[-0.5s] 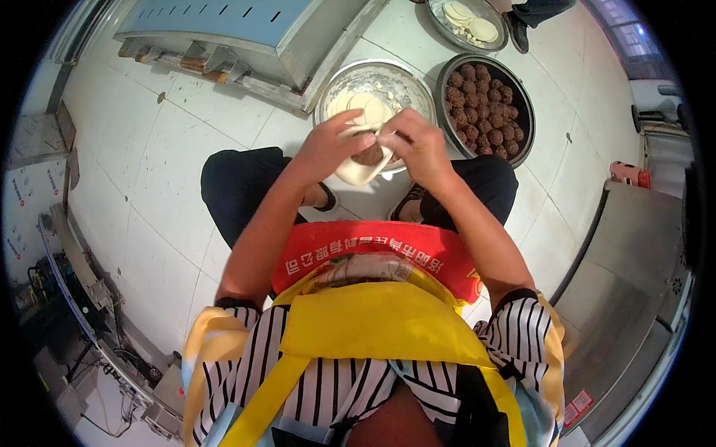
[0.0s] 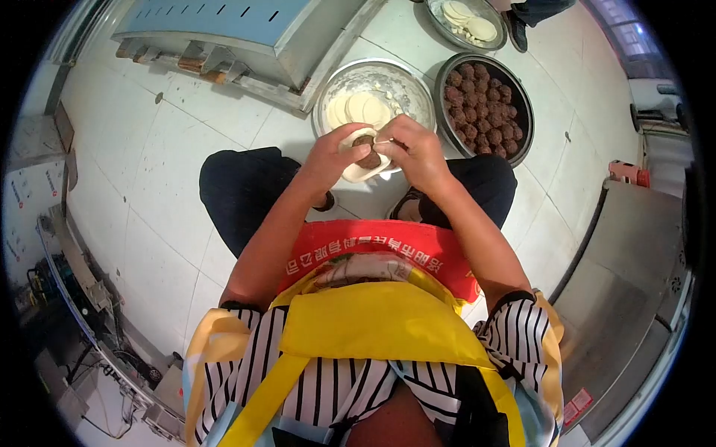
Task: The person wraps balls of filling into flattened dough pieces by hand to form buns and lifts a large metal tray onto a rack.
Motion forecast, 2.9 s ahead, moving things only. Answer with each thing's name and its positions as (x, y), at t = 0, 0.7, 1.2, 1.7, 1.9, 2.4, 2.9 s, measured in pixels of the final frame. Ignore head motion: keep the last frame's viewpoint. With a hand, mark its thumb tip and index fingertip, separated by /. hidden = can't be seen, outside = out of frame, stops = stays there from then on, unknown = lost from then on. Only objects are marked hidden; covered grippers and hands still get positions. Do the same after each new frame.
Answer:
white dough bun with brown filling: (365, 155) (365, 131) (361, 150) (360, 158) (365, 140) (363, 152) (360, 146)
left hand: (369, 148)/(369, 127) (363, 131)/(354, 112) (363, 143)/(364, 127) (367, 149)/(374, 135) (364, 135)/(366, 122) (361, 140)/(371, 131) (329, 122)/(364, 124)
right hand: (380, 145)/(383, 140) (381, 133)/(388, 126) (374, 147)/(378, 142) (370, 153)/(376, 146) (373, 142)/(383, 131) (373, 149)/(378, 142) (365, 148)/(368, 142)

